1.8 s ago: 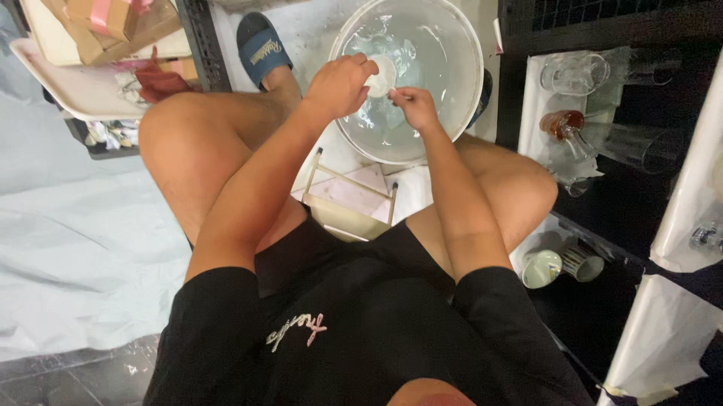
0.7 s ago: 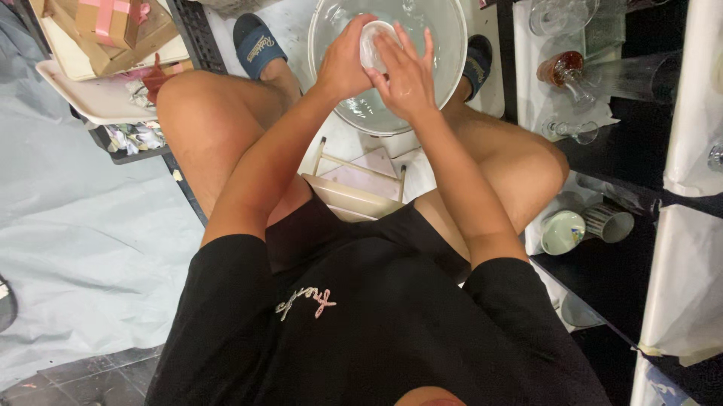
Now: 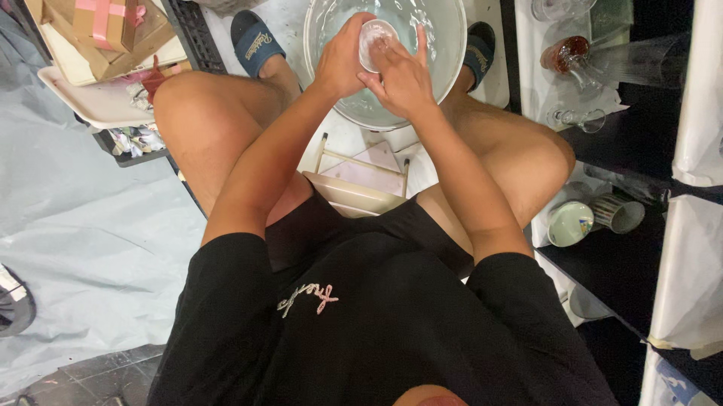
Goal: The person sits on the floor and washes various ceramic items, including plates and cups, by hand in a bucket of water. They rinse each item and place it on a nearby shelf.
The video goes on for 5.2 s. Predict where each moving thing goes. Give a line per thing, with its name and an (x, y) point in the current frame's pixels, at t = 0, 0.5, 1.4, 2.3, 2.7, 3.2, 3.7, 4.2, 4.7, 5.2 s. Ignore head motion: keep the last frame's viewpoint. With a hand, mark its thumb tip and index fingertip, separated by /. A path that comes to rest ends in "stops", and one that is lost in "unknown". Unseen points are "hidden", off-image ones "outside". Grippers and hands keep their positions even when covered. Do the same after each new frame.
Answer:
small white patterned teacup: (378, 45) (375, 45) (372, 60) (367, 33) (377, 36) (382, 39) (379, 66) (373, 78) (375, 58) (377, 49)
left hand: (381, 70)/(370, 18) (379, 74)/(368, 18) (381, 85)/(371, 21) (375, 61)/(359, 3) (379, 68)/(370, 8) (382, 64)/(376, 11) (375, 91)/(378, 41) (355, 87)/(384, 53) (360, 66)/(385, 36) (360, 55)/(388, 29)
right hand: (361, 72)/(372, 51) (375, 67)/(376, 67) (363, 38)/outside (348, 85)/(360, 19) (365, 74)/(367, 67) (366, 75)/(362, 58) (403, 58)/(399, 48) stops

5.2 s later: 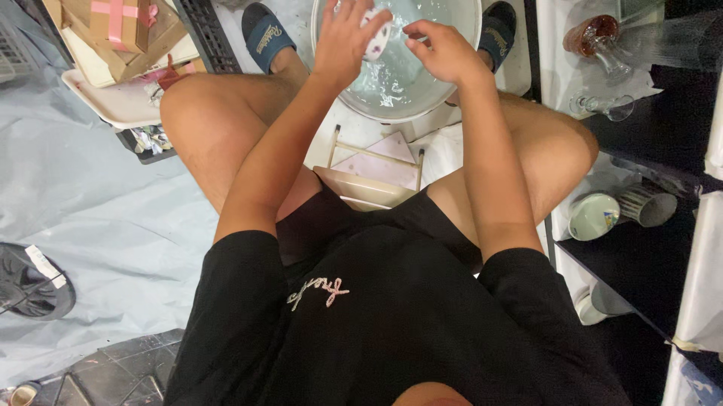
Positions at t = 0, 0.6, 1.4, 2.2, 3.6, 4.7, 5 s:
small white patterned teacup: (375, 36) (377, 36) (376, 36) (670, 266) (649, 272) (667, 313) (667, 313)
left hand: (359, 43)/(386, 14) (364, 58)/(384, 13) (373, 63)/(384, 4) (547, 206)/(626, 134) (581, 307)/(616, 304) (571, 309)/(601, 309) (565, 291)/(592, 286)
right hand: (408, 42)/(406, 30) (408, 42)/(406, 29) (409, 50)/(407, 32) (578, 205)/(572, 193) (655, 255)/(653, 250) (579, 219)/(574, 210) (595, 187)/(581, 176)

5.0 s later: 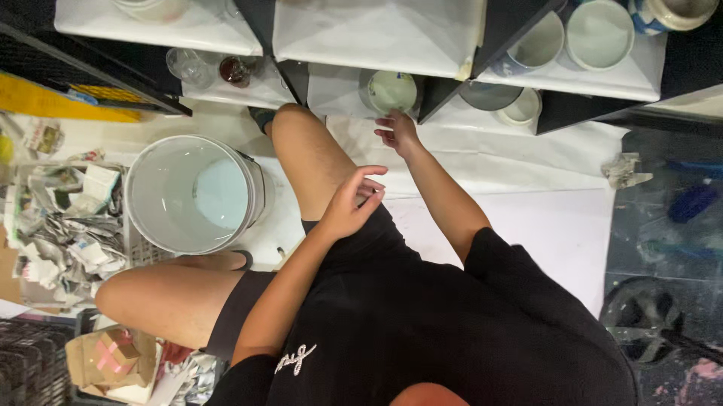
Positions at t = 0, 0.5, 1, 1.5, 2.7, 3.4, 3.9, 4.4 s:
pale bowl with blue and yellow pattern: (392, 91) (316, 149) (41, 281) (160, 197) (111, 233) (146, 238) (138, 240) (143, 231)
left hand: (380, 196)/(382, 174) (331, 195)/(297, 158) (166, 240)/(153, 232) (193, 233)/(190, 226) (184, 225)/(178, 223) (203, 222)/(208, 223) (195, 219)/(202, 222) (209, 227)/(192, 210)
right hand: (394, 109)/(385, 116) (376, 142)/(368, 149) (175, 207)/(173, 203) (220, 177)/(217, 167) (211, 202)/(213, 200) (217, 200)/(223, 199) (214, 204)/(219, 202) (218, 193)/(213, 191)

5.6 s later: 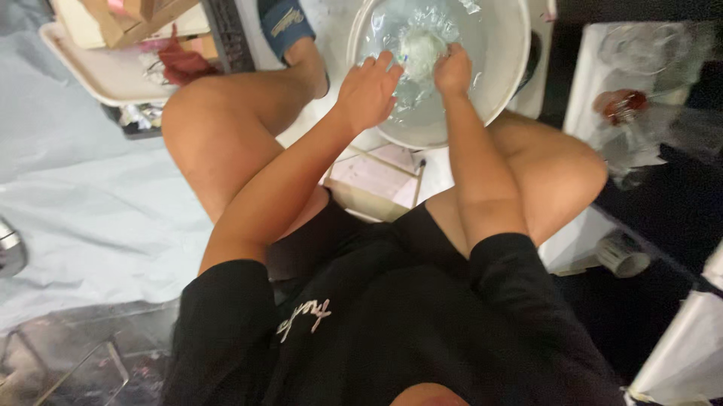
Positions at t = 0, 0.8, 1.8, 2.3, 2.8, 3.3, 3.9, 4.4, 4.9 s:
pale bowl with blue and yellow pattern: (421, 54) (416, 53) (423, 40) (433, 69) (426, 60) (431, 57) (415, 70) (408, 74) (408, 68)
left hand: (392, 100)/(400, 67) (400, 44)/(393, 23) (405, 75)/(396, 31) (402, 67)/(411, 43) (398, 86)/(399, 42) (397, 99)/(397, 76) (398, 82)/(399, 37) (383, 75)/(389, 42) (391, 56)/(390, 35)
right hand: (443, 55)/(447, 43) (428, 50)/(424, 43) (418, 44)/(421, 21) (448, 54)/(449, 44) (444, 52)/(444, 31) (441, 63)/(452, 48) (428, 73)/(425, 67) (419, 81)/(419, 69) (427, 70)/(422, 73)

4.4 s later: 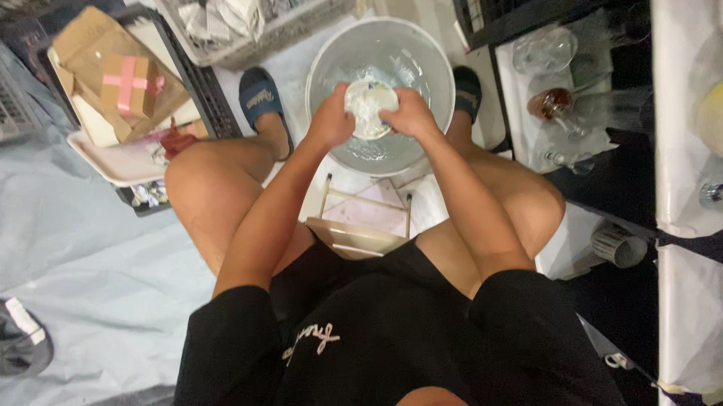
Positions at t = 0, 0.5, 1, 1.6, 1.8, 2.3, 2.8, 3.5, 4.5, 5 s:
pale bowl with blue and yellow pattern: (371, 108) (368, 103) (371, 109) (388, 93) (400, 71) (406, 54) (401, 70) (379, 112) (378, 105) (391, 71)
left hand: (349, 112)/(349, 86) (351, 96)/(348, 80) (358, 106)/(354, 80) (358, 113)/(370, 73) (355, 118)/(366, 75) (359, 123)/(374, 95) (361, 131)/(375, 109) (354, 121)/(365, 104) (356, 115)/(360, 85) (351, 111)/(352, 79)
right hand: (380, 113)/(379, 104) (383, 101)/(381, 105) (378, 100)/(378, 109) (408, 97)/(404, 74) (424, 75)/(424, 52) (418, 58)/(426, 38) (414, 80)/(416, 56) (394, 107)/(389, 104) (395, 98)/(391, 94) (415, 83)/(415, 53)

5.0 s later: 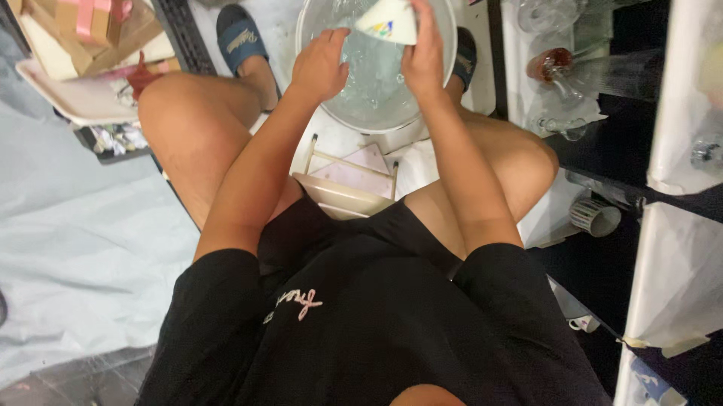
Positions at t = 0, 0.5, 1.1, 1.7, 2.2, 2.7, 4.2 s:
pale bowl with blue and yellow pattern: (389, 21) (390, 26) (392, 10) (476, 102) (542, 174) (660, 381) (614, 331)
left hand: (344, 66)/(346, 30) (342, 57)/(345, 28) (345, 66)/(346, 43) (399, 79)/(387, 45) (476, 106)/(491, 74) (508, 240)/(526, 239) (495, 254)/(522, 248)
right hand: (414, 37)/(415, 1) (423, 34)/(434, 11) (413, 41)/(424, 11) (411, 80)/(420, 52) (452, 101)/(476, 78) (547, 249)/(562, 242) (554, 259)/(545, 244)

